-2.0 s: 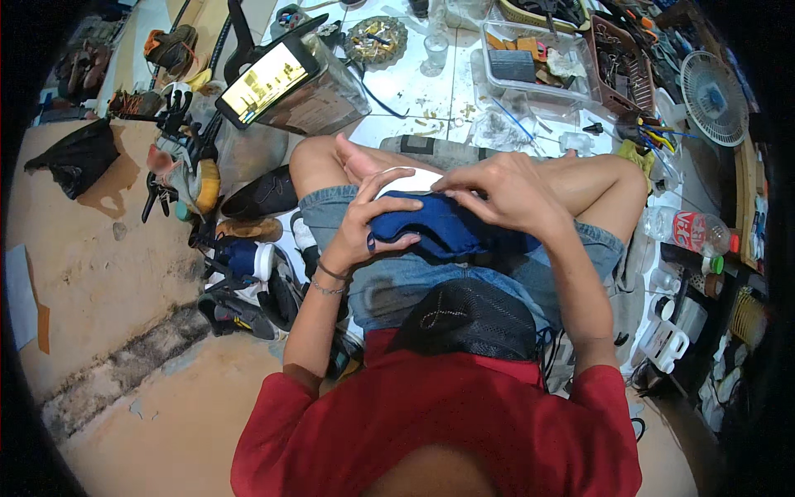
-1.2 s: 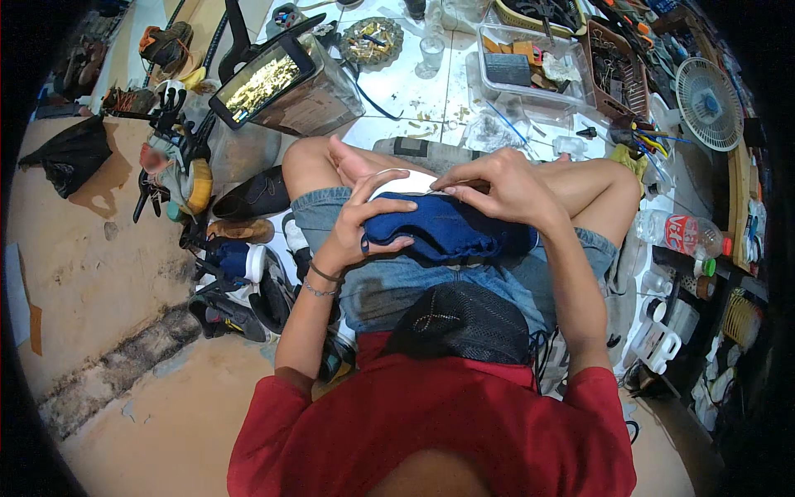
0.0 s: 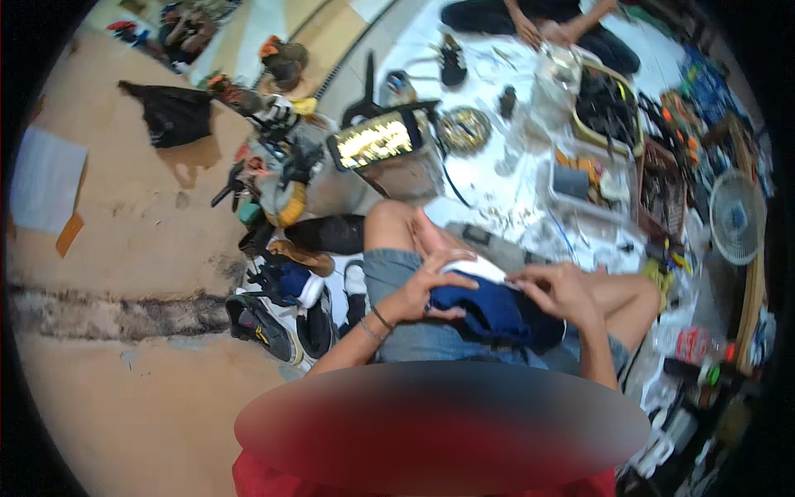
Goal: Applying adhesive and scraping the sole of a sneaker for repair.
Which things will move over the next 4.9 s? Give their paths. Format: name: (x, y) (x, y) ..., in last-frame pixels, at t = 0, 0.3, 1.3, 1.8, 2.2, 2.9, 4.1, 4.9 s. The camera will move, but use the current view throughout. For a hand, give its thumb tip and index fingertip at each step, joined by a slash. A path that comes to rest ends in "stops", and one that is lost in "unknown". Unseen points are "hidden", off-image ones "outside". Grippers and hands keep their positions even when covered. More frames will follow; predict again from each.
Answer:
navy blue sneaker with white sole: (492, 306) (492, 306) (495, 303) (498, 300) (494, 300) (492, 300) (537, 305) (537, 305)
wooden-handled applicator tool: (519, 283) (513, 277) (527, 276) (558, 261) (564, 262) (570, 259) (549, 245) (492, 253)
left hand: (463, 315)/(476, 288) (461, 315)/(475, 286) (459, 317)/(475, 281) (478, 272)/(478, 257) (478, 268)/(471, 255) (464, 266)/(475, 256) (447, 223)/(455, 205) (457, 258)/(448, 250)
right hand: (523, 285)/(514, 277) (512, 279)/(503, 273) (526, 276)/(517, 269) (552, 262)/(545, 255) (557, 262)/(549, 255) (562, 260)/(553, 251) (551, 252)/(551, 230) (495, 267)/(489, 254)

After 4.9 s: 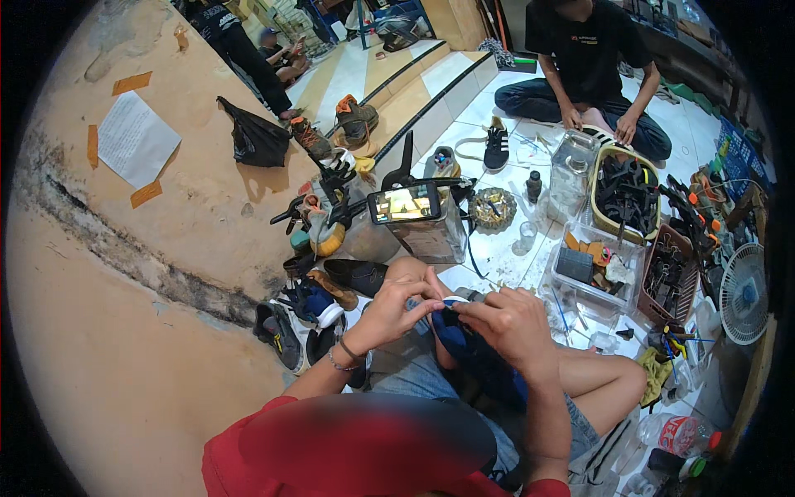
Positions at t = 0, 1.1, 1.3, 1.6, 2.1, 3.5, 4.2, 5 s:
wooden-handled applicator tool: (466, 307) (547, 276) (551, 276) (562, 288) (602, 302) (621, 284) (618, 281) (614, 279)
left hand: (440, 307)/(437, 301) (508, 266)/(496, 269) (510, 264)/(500, 270) (510, 249)/(502, 258) (467, 214)/(466, 229) (520, 356)/(521, 338) (376, 211)/(409, 247) (401, 222)/(423, 235)
right hand: (467, 319)/(462, 307) (535, 272)/(527, 270) (539, 270)/(532, 268) (543, 279)/(543, 270) (588, 292)/(585, 280) (616, 272)/(610, 267) (612, 270)/(606, 265) (609, 270)/(603, 265)

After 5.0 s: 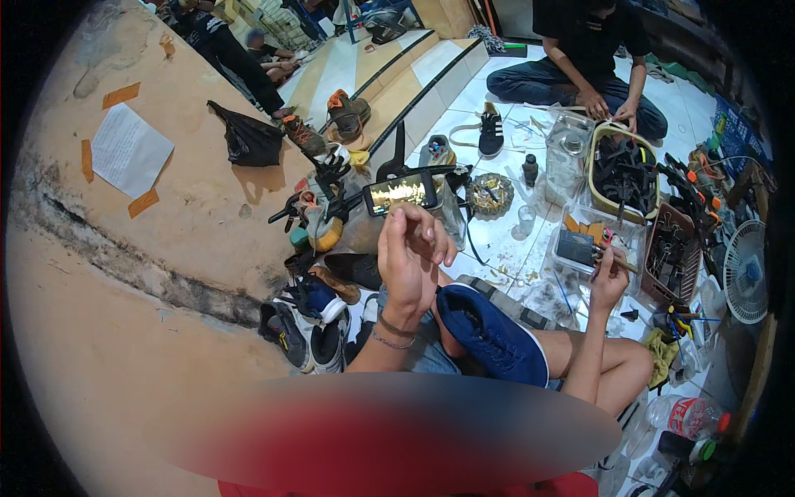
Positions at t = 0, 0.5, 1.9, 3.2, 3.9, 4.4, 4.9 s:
wooden-handled applicator tool: (615, 258) (615, 260) (618, 261) (613, 260) (620, 261) (598, 270) (563, 286)
left hand: (393, 210)/(416, 221) (423, 227)/(433, 243) (495, 255)/(500, 289) (380, 259)/(389, 266) (379, 240)/(376, 239) (364, 239)/(368, 236) (415, 250)/(417, 246)
right hand: (609, 249)/(602, 245) (609, 249)/(602, 245) (610, 250)/(603, 247) (607, 250)/(600, 248) (614, 249)/(608, 244) (596, 256)/(588, 258) (548, 272)/(543, 275)

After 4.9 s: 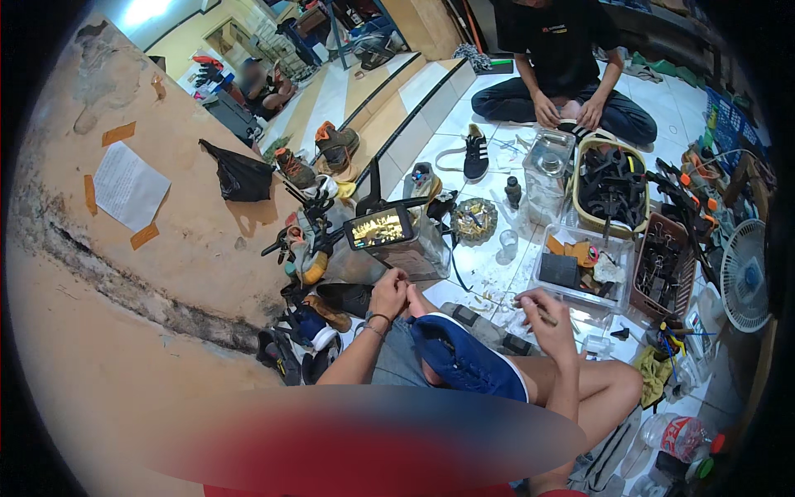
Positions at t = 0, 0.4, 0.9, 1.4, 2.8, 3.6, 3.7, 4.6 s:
navy blue sneaker with white sole: (467, 360) (467, 360) (467, 360) (462, 367) (453, 379) (452, 379) (452, 376) (455, 372)
wooden-handled applicator tool: (542, 313) (510, 327) (516, 338) (500, 358) (470, 356) (466, 364) (467, 363) (460, 360)
left hand: (400, 280)/(402, 276) (405, 279)/(405, 276) (406, 282)/(403, 277) (397, 293)/(399, 299) (435, 374)/(435, 341) (441, 370)/(442, 339) (440, 367)/(441, 336) (446, 363)/(451, 335)
right hand: (525, 300)/(521, 303) (493, 317)/(495, 323) (498, 337)/(507, 338) (473, 367)/(491, 354) (451, 367)/(453, 349) (450, 374)/(456, 358) (449, 371)/(455, 355) (448, 363)/(459, 350)

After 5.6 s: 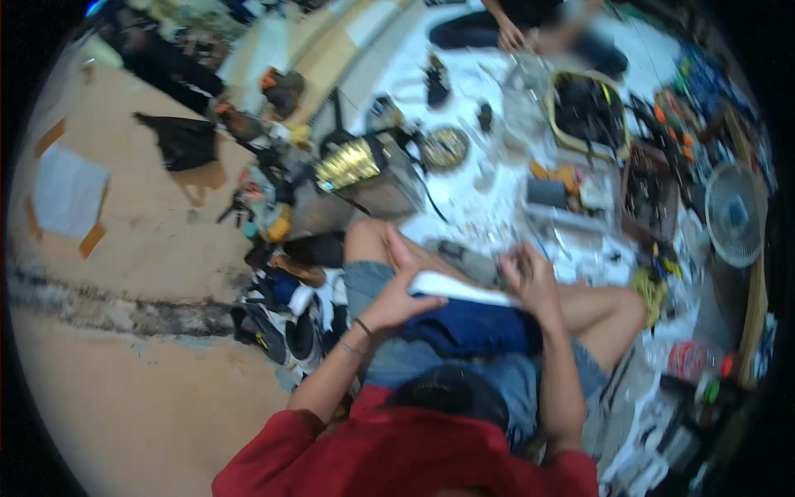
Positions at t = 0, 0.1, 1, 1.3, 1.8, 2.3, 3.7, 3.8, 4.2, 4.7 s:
navy blue sneaker with white sole: (470, 317) (473, 312) (477, 302) stops
wooden-handled applicator tool: (520, 265) (541, 250) (530, 189) (527, 196) (520, 193) hidden (494, 158) stops
left hand: (441, 301)/(433, 272) (431, 287)/(425, 265) (407, 251)/(419, 250) (414, 255)/(416, 256) (403, 262)/(418, 270) (407, 265)/(413, 262) (378, 266)/(387, 276) stops
right hand: (501, 260)/(509, 256) (521, 241)/(526, 240) (516, 194)/(521, 194) (513, 199)/(512, 194) (512, 189)/(503, 189) (523, 151)/(526, 156) (489, 167)/(494, 156) stops

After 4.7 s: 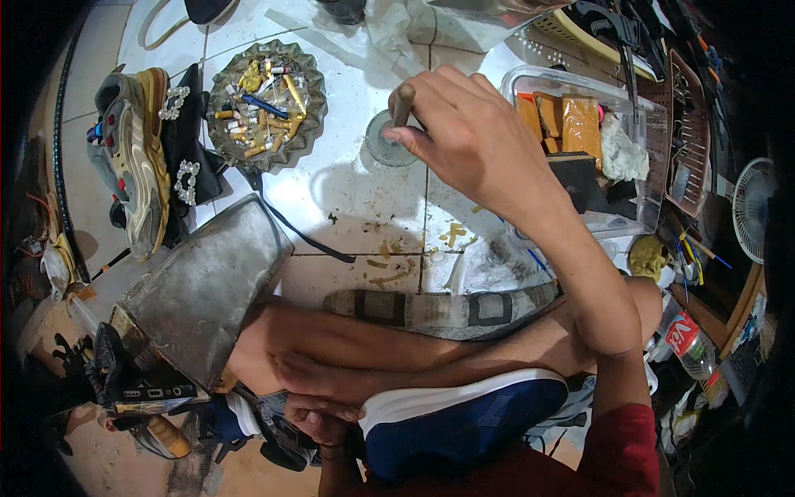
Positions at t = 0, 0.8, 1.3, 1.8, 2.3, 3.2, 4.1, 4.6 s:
navy blue sneaker with white sole: (460, 421) (460, 421) (460, 421) (466, 428) (457, 475) (462, 451) stops
wooden-handled applicator tool: (402, 108) (451, 83) (557, 77) (450, 89) (560, 401) (517, 433) (508, 426) (508, 440)
left hand: (305, 417)/(320, 402) (311, 406)/(318, 394) (347, 418)/(336, 386) (390, 421)/(384, 405) (404, 477)/(370, 429) (445, 437)/(417, 416) (441, 432)/(409, 417) (439, 437)/(407, 415)
right hand: (395, 140)/(408, 102) (426, 113)/(447, 92) (540, 84)/(509, 68) (442, 116)/(464, 98) (535, 407)/(542, 386) (491, 438)/(499, 429) (480, 434)/(483, 425) (479, 445)/(482, 440)

